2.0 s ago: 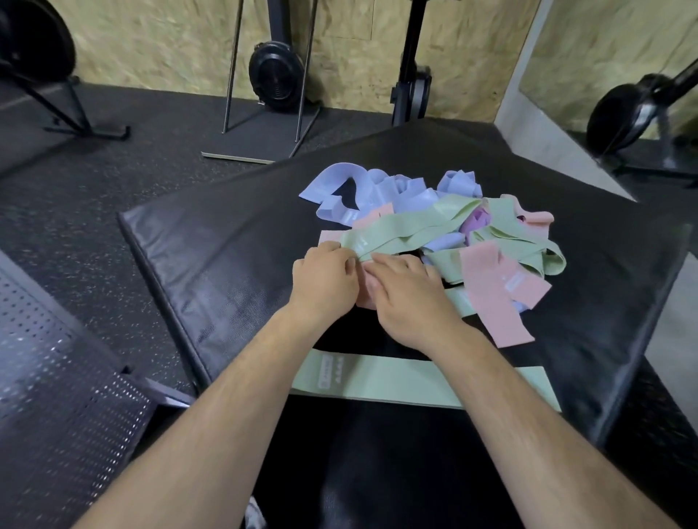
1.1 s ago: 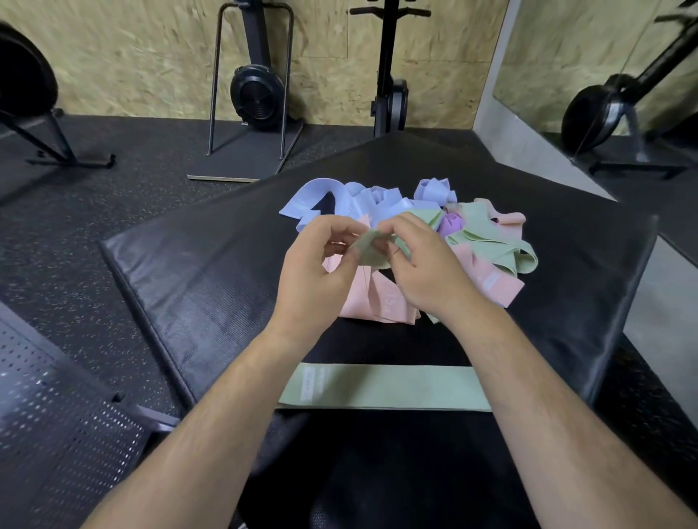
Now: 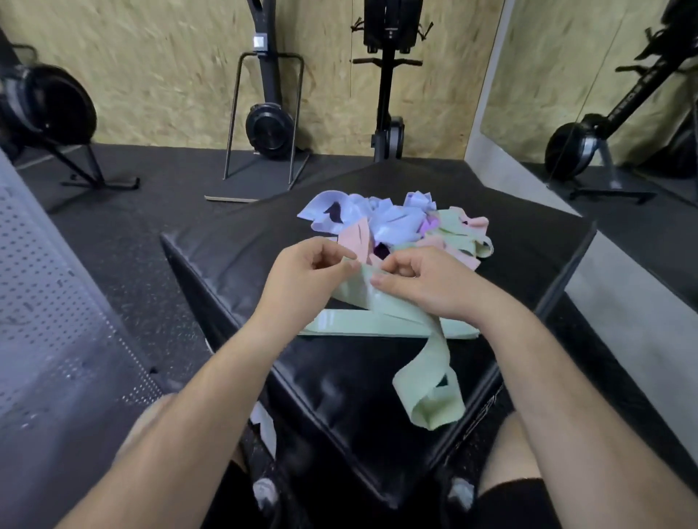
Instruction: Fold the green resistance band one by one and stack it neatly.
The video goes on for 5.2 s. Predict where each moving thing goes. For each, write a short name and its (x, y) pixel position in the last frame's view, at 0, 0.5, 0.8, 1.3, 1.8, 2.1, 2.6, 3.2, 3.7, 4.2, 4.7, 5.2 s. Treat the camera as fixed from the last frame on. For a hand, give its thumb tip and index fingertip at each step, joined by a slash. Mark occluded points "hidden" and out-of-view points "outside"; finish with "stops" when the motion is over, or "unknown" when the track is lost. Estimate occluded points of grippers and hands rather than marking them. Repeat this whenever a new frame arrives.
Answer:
green resistance band: (425, 333) (384, 328) (383, 336) (383, 337) (389, 333) (403, 324) (397, 325) (393, 322) (389, 316) (407, 322) (409, 317) (352, 319)
left hand: (356, 263)/(356, 263) (320, 291)/(316, 288) (313, 302)/(310, 298) (312, 309)/(317, 297) (337, 317)/(330, 299) (336, 315)/(330, 295) (342, 317)/(329, 292) (369, 318)/(359, 292) (369, 317)/(359, 291) (399, 315)/(391, 292) (409, 319)/(399, 293) (419, 319)/(414, 292)
right hand: (370, 277)/(379, 289) (343, 292)/(358, 304) (335, 307)/(356, 314) (333, 312)/(352, 312) (345, 301)/(368, 315) (357, 305)/(384, 315) (365, 316)/(380, 316) (374, 306)/(394, 313) (399, 301)/(421, 311) (407, 310)/(420, 316) (414, 308)/(429, 311) (434, 313)/(442, 313)

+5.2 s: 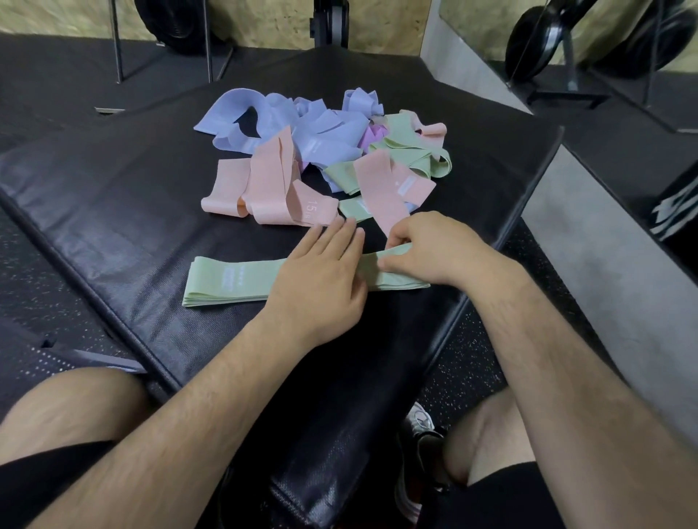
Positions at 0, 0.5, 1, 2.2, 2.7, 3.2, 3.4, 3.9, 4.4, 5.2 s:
green resistance band: (267, 279) (290, 277) (293, 277) (311, 279) stops
green resistance band: (341, 176) (341, 176) (341, 176) (339, 174) (341, 180) (368, 132) (386, 83) (365, 68) (337, 213) (336, 302)
left hand: (357, 272)/(352, 232) (384, 274)/(373, 239) (381, 276)/(383, 259) (339, 210)/(340, 184) (337, 165)/(331, 170) (365, 62)/(355, 81) outside outside outside (195, 227)/(182, 227)
right hand: (378, 259)/(388, 258) (398, 254)/(388, 255) (413, 263)/(411, 258) (366, 193)/(349, 195) (340, 179)/(348, 167) (374, 81)/(377, 100) outside outside outside/(288, 6) (238, 247)/(263, 256)

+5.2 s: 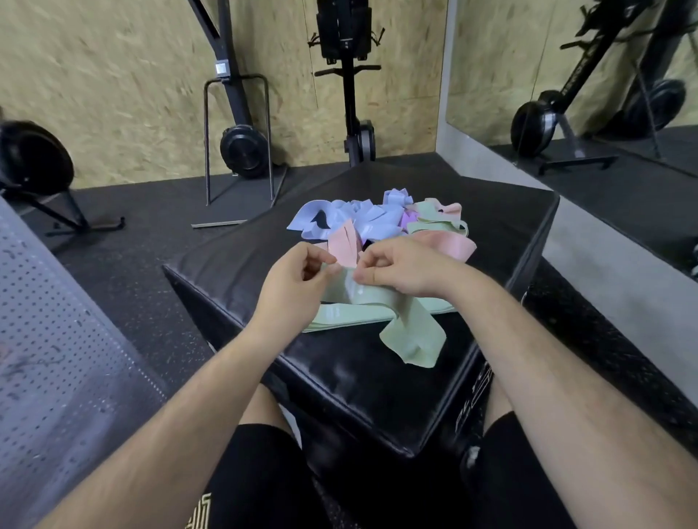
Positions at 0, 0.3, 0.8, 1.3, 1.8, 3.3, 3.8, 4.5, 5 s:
green resistance band: (401, 311) (387, 306) (374, 304) (375, 306) (380, 296) (386, 289) (385, 292) (403, 288) (375, 295)
left hand: (335, 266)/(331, 265) (330, 278)/(328, 279) (320, 292)/(318, 292) (312, 301)/(314, 294) (339, 307)/(332, 292) (373, 303)/(360, 287) (377, 302)/(364, 285) (398, 304)/(389, 285) (422, 304)/(412, 283)
right hand: (353, 274)/(364, 280) (346, 285)/(363, 292) (340, 300)/(359, 303) (336, 307)/(357, 304) (350, 299)/(368, 302) (383, 296)/(403, 294) (389, 300)/(410, 296) (417, 291)/(428, 291) (419, 294)/(429, 293)

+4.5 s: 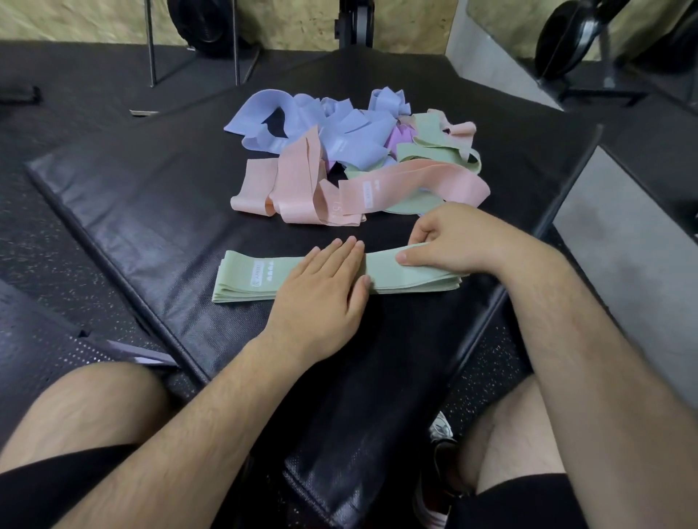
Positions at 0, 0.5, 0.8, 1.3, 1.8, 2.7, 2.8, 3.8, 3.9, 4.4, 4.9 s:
green resistance band: (371, 270) (313, 275) (314, 275) (311, 276) (313, 275) (336, 279) stops
green resistance band: (414, 203) (414, 203) (414, 203) (414, 203) (414, 203) (398, 201) (399, 199) (406, 160) (409, 165) (403, 156) (363, 203)
left hand: (364, 276)/(356, 241) (400, 278)/(391, 242) (401, 277)/(391, 241) (423, 290)/(416, 235) (433, 277)/(417, 242) (389, 227)/(389, 201) (388, 223)/(387, 200) (394, 175)/(385, 145) (396, 182)/(390, 151) (378, 137)/(379, 142) (372, 127)/(378, 129)
right hand: (395, 257)/(412, 258) (398, 262)/(412, 260) (427, 253)/(429, 253) (436, 258)/(438, 251) (429, 245)/(427, 248) (408, 216)/(388, 211) (403, 219)/(384, 210) (425, 159)/(420, 134) (433, 157)/(423, 134) (442, 169)/(414, 146) (414, 126)/(391, 112)

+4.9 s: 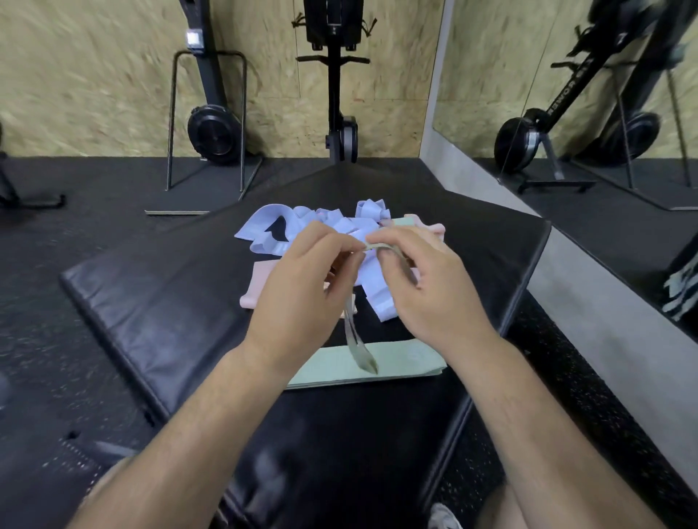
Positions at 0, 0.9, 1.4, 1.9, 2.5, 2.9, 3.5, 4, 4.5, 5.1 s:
green resistance band: (352, 305) (334, 507) (360, 444) (348, 375) (342, 373) (342, 378) (324, 359) (326, 366) (336, 361) (346, 361)
left hand: (356, 256)/(360, 257) (302, 383)/(298, 387) (262, 362)/(265, 363) (258, 332)/(255, 333) (252, 347)/(250, 346) (267, 357)/(268, 344) (277, 361)/(269, 335) (283, 360)/(274, 325) (321, 362)/(307, 334) (323, 359)/(316, 331)
right hand: (386, 252)/(369, 242) (316, 375)/(306, 366) (333, 380)/(323, 383) (285, 341)/(298, 348) (271, 361)/(295, 356) (274, 360)/(290, 355) (312, 346)/(342, 345) (320, 355)/(346, 354) (343, 355)/(356, 352) (366, 352)/(386, 350)

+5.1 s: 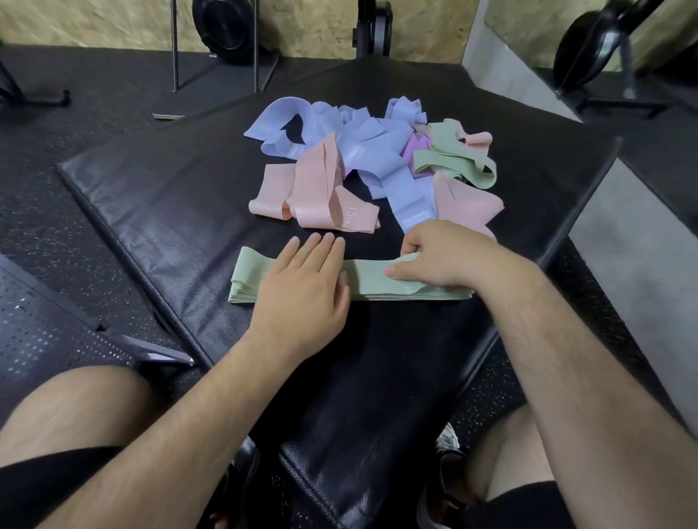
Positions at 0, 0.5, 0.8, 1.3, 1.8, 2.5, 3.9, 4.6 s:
green resistance band: (365, 277) (323, 275) (320, 277) (327, 279) (323, 279) (369, 286) stops
green resistance band: (455, 158) (455, 158) (455, 158) (455, 158) (455, 158) (455, 158) (479, 82) (446, 114)
left hand: (339, 274)/(332, 244) (396, 280)/(392, 248) (402, 282)/(394, 250) (429, 290)/(414, 250) (434, 301)/(425, 249) (454, 239)/(449, 200) (500, 39)/outside unknown
right hand: (388, 271)/(411, 270) (412, 270)/(420, 266) (428, 267)/(427, 260) (442, 257)/(438, 244) (432, 293)/(424, 262) (462, 219)/(450, 199) (526, 49)/(515, 10) outside

